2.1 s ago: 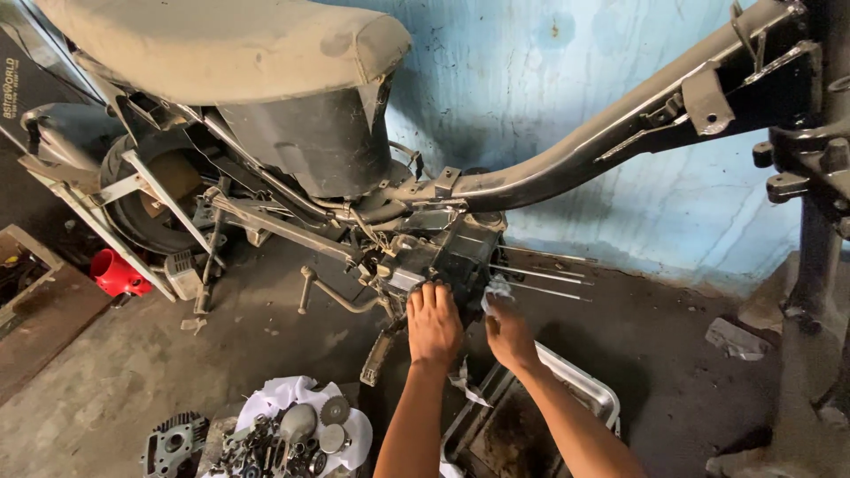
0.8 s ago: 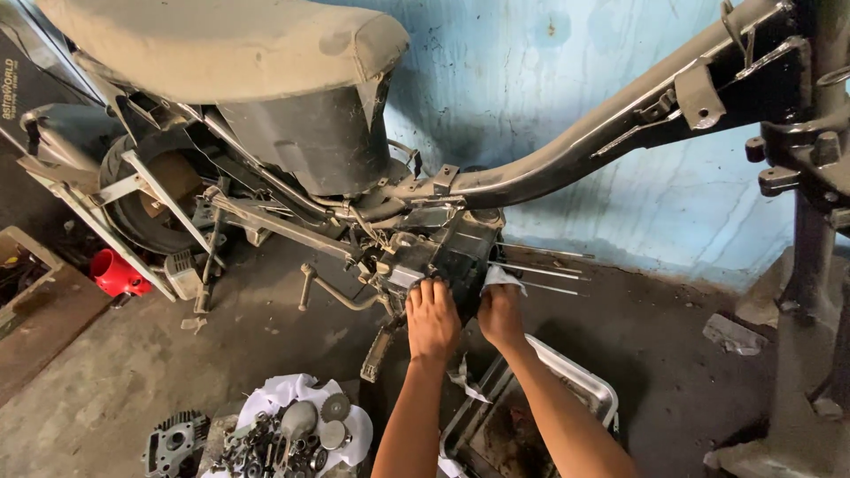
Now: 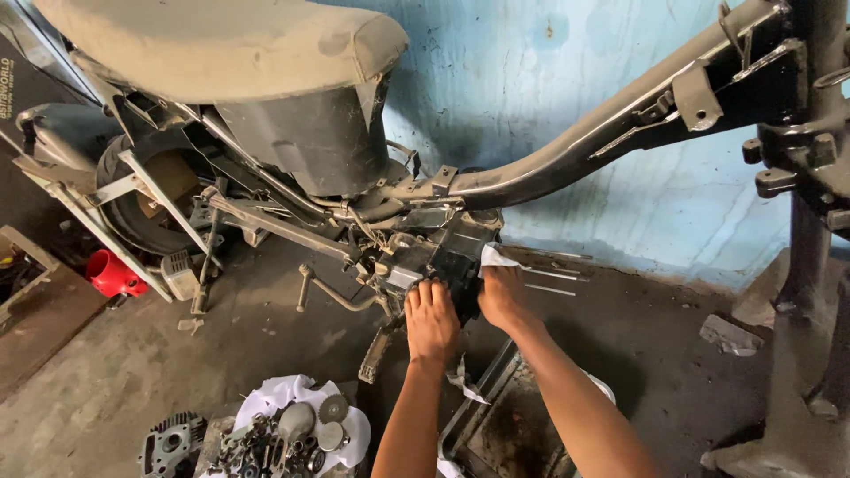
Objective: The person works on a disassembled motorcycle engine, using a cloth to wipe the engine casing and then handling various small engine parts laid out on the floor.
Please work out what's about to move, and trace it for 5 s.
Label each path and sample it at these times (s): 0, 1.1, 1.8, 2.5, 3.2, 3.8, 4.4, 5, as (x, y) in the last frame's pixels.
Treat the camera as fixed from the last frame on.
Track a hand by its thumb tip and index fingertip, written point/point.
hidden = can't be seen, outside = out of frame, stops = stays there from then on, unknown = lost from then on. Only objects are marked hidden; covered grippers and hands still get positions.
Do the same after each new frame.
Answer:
small white wiping cloth: (495, 258) (551, 266) (628, 300) (520, 282) (500, 271) (496, 269) (507, 269) (512, 287)
right hand: (484, 283)/(481, 271) (541, 282)/(541, 279) (607, 295)/(615, 319) (522, 294)/(517, 279) (507, 299)/(506, 269) (498, 296)/(498, 279) (503, 290)/(507, 280) (494, 295)/(503, 265)

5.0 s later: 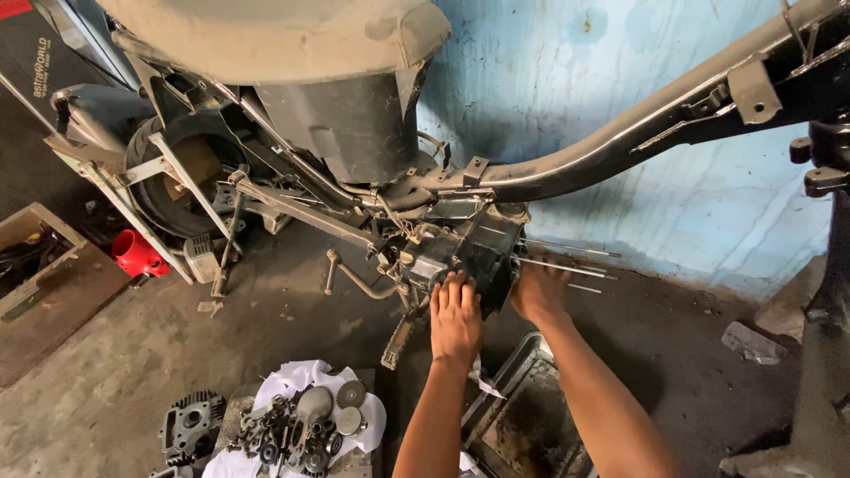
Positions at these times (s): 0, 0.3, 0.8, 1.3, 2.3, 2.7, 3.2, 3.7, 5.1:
small white wiping cloth: (532, 284) (534, 293) (538, 308) (524, 285) (539, 281) (539, 303) (523, 288) (513, 282) (514, 283)
right hand: (513, 291)/(523, 261) (521, 288)/(527, 256) (538, 311)/(535, 305) (555, 284)/(548, 282) (577, 289)/(573, 296) (549, 293)/(550, 294) (533, 292)/(532, 283) (506, 295)/(509, 267) (506, 297)/(510, 268)

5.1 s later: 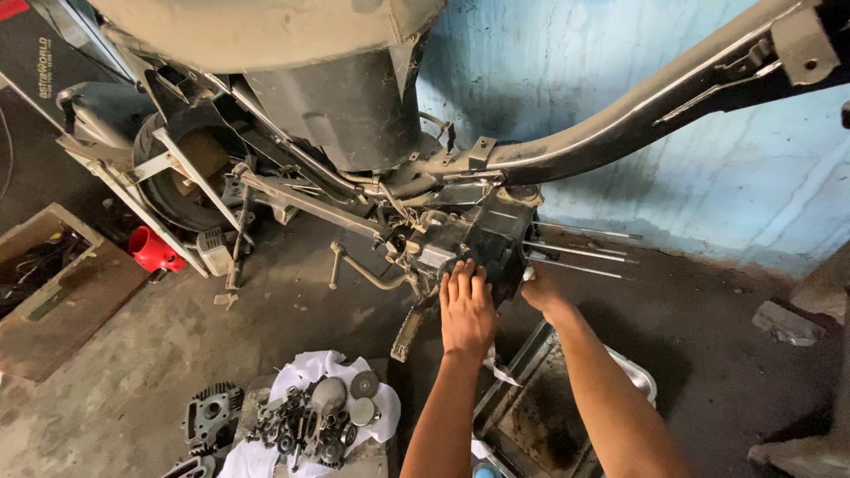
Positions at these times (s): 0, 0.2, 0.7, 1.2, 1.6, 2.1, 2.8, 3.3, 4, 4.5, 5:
small white wiping cloth: (529, 274) (529, 271) (528, 278) (528, 271) (526, 269) (540, 260) (528, 315) (571, 318) (518, 284) (346, 337) (252, 424)
left hand: (491, 285)/(481, 269) (490, 286)/(480, 268) (492, 287)/(481, 269) (491, 286)/(481, 268) (492, 287)/(482, 270) (493, 289)/(483, 270) (492, 292)/(481, 273) (499, 308)/(483, 274) (449, 329)/(439, 310) (293, 383)/(286, 368) (253, 436)/(264, 413)
right hand: (520, 289)/(524, 258) (521, 299)/(534, 267) (517, 301)/(513, 277) (515, 304)/(523, 273) (510, 302)/(516, 272) (526, 293)/(540, 259) (533, 293)/(535, 292) (568, 301)/(573, 298) (510, 288)/(512, 286) (337, 329)/(341, 314) (242, 418)/(242, 405)

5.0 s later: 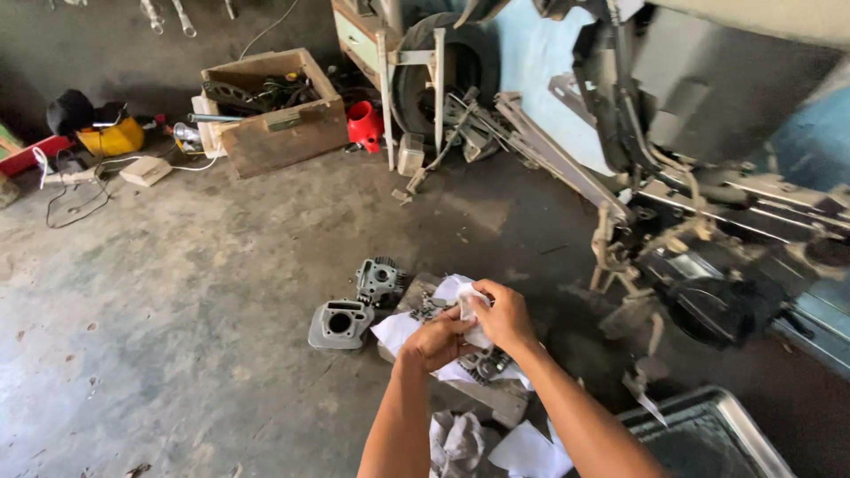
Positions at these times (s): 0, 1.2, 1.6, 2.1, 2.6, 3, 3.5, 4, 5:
small white wiping cloth: (473, 311) (476, 316) (488, 304) (492, 318) (477, 334) (446, 335) (467, 335) (448, 346) (411, 386)
left hand: (473, 320)/(480, 307) (475, 290)/(486, 304) (500, 309)/(494, 323) (512, 340)/(506, 327) (483, 345)/(476, 349) (436, 338)/(429, 348) (471, 329)/(475, 341) (440, 339)/(443, 344) (408, 328)/(371, 304)
right hand: (471, 301)/(472, 290) (504, 260)/(490, 249) (550, 257)/(509, 258) (573, 269)/(518, 275) (547, 282)/(495, 280) (489, 317)/(479, 297) (475, 330)/(468, 332) (458, 345)/(459, 352) (461, 359)/(458, 361)

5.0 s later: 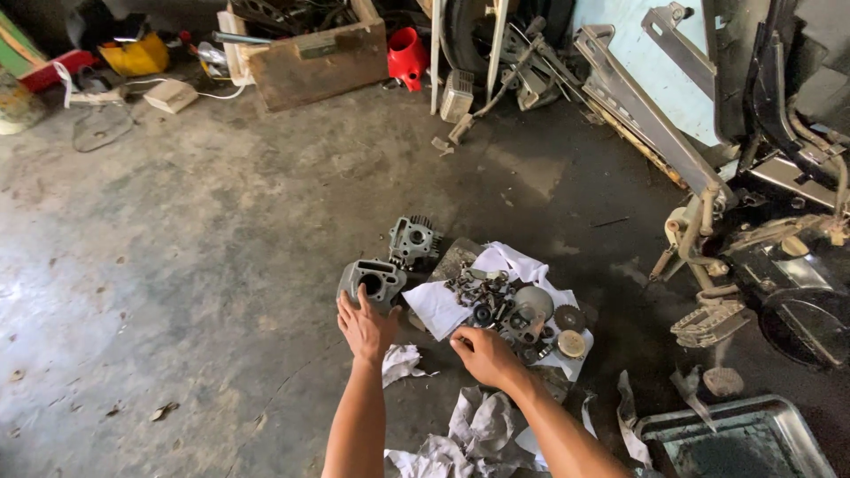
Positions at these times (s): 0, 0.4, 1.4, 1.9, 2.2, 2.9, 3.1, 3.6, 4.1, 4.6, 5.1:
finned engine cylinder block: (371, 285) (368, 284) (353, 317) (398, 300) (433, 296) (457, 307) (453, 303) (474, 310) (468, 311) (499, 319) (510, 330)
left hand: (399, 311)/(362, 285) (397, 304)/(361, 292) (359, 314)/(320, 325) (374, 290)/(374, 291) (383, 279)/(412, 281) (396, 275)/(440, 280) (387, 259)/(439, 264) (400, 256)/(456, 273) (434, 260)/(431, 265) (473, 275)/(451, 267) (525, 385)/(484, 276)
right hand: (453, 344)/(450, 346) (448, 333)/(446, 335) (439, 329)/(436, 331) (447, 304)/(447, 301) (443, 321)/(470, 272) (454, 347)/(495, 268) (448, 342)/(499, 277) (451, 333)/(513, 282) (495, 296)/(511, 274) (534, 270)/(514, 261) (549, 279)/(529, 280)

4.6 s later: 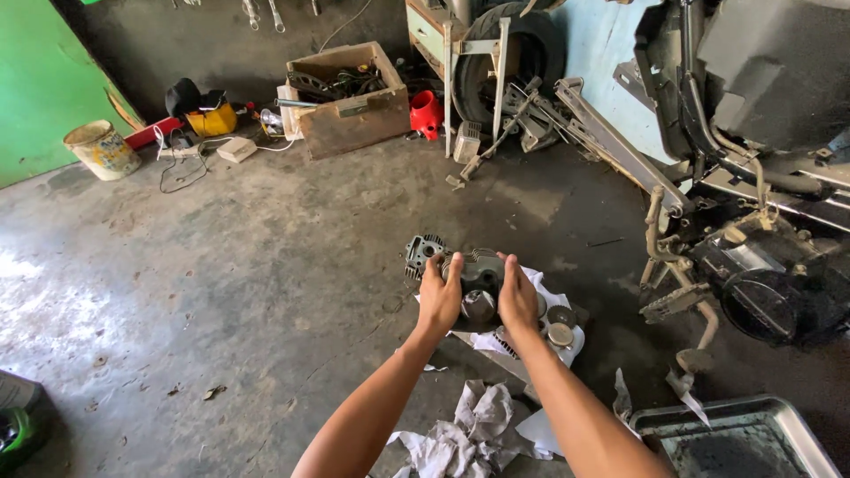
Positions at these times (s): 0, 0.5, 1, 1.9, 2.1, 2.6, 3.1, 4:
finned engine cylinder block: (478, 289) (484, 294) (481, 304) (475, 303) (474, 297) (472, 303) (436, 313) (391, 340)
left hand: (457, 254)/(444, 256) (498, 340)/(466, 256) (476, 350)/(470, 269) (468, 350)/(473, 276) (465, 341)/(470, 273) (459, 343)/(467, 279) (423, 350)/(434, 289) (413, 341)/(417, 326)
right hand: (510, 254)/(498, 252) (522, 260)/(512, 268) (517, 265)/(498, 267) (506, 259)/(482, 256) (497, 262)/(480, 257) (488, 272)/(483, 272) (496, 269)/(496, 273) (517, 296)/(516, 290)

